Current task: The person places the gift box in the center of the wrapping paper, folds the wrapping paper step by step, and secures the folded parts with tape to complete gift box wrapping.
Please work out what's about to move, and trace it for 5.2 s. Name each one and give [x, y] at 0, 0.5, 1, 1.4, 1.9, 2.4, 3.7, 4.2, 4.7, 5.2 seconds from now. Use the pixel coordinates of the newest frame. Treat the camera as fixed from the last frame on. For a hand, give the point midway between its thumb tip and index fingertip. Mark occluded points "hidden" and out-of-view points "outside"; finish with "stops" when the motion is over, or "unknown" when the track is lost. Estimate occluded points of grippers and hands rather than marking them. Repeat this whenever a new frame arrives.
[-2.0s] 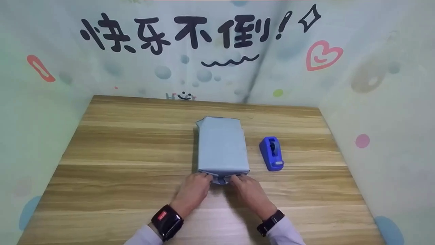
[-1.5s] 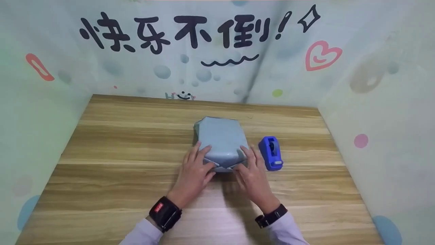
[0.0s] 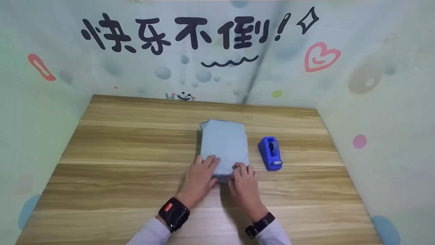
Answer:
right hand: [230, 171] [232, 172] [276, 155] [276, 156] [274, 155] [274, 152] [280, 162] [281, 162] [269, 158] [224, 171]

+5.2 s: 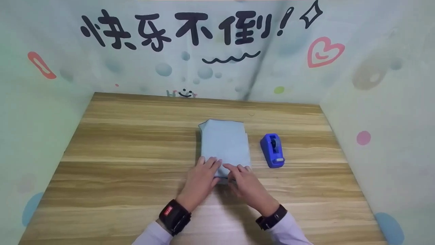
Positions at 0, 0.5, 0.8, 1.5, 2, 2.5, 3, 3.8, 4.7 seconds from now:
gift box in light blue wrapping paper: [225, 151] [225, 151] [225, 151] [225, 152] [226, 153] [230, 162] [229, 161] [231, 163] [232, 164]
left hand: [221, 165] [220, 165] [220, 164] [214, 158] [206, 167] [203, 163] [206, 146] stops
right hand: [225, 169] [222, 166] [223, 165] [243, 154] [246, 164] [251, 165] [252, 150] [258, 149] [257, 150]

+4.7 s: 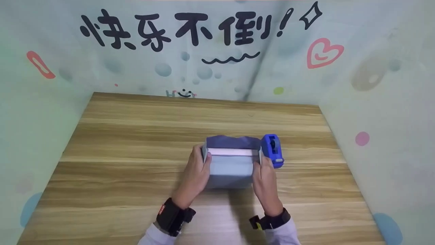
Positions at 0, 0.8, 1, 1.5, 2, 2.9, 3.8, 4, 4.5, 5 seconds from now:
left hand: [207, 145] [207, 154] [208, 155] [211, 157] [211, 160] [212, 161] [216, 146] [217, 145] [216, 147] [220, 155]

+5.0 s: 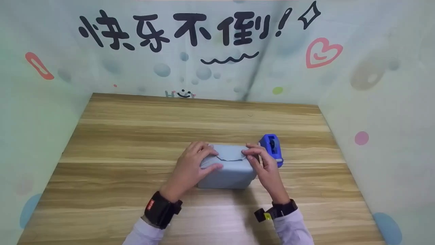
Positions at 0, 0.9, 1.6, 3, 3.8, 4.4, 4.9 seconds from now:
right hand: [246, 150] [272, 151] [276, 153] [284, 148] [283, 157] [283, 158] [280, 162]

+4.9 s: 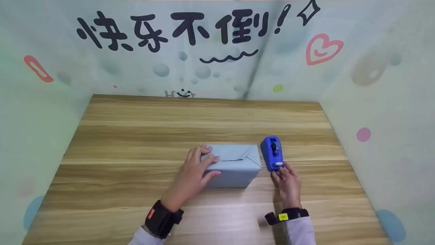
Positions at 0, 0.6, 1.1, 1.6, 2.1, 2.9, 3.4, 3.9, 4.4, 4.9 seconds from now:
right hand: [281, 161] [281, 161] [284, 157] [235, 137] [223, 144] [222, 147] [220, 147] [224, 144] [225, 145] [224, 159]

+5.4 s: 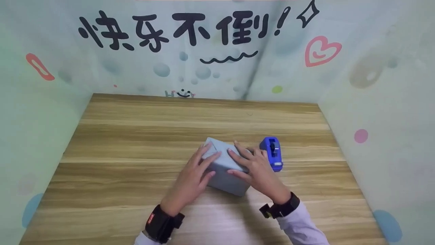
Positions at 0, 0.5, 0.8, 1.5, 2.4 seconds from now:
gift box in light blue wrapping paper: [228, 167] [222, 165] [226, 167] [233, 168] [218, 157]
left hand: [216, 158] [214, 171] [216, 173] [219, 176] [206, 160]
right hand: [226, 156] [233, 150] [225, 165] [253, 167] [240, 159]

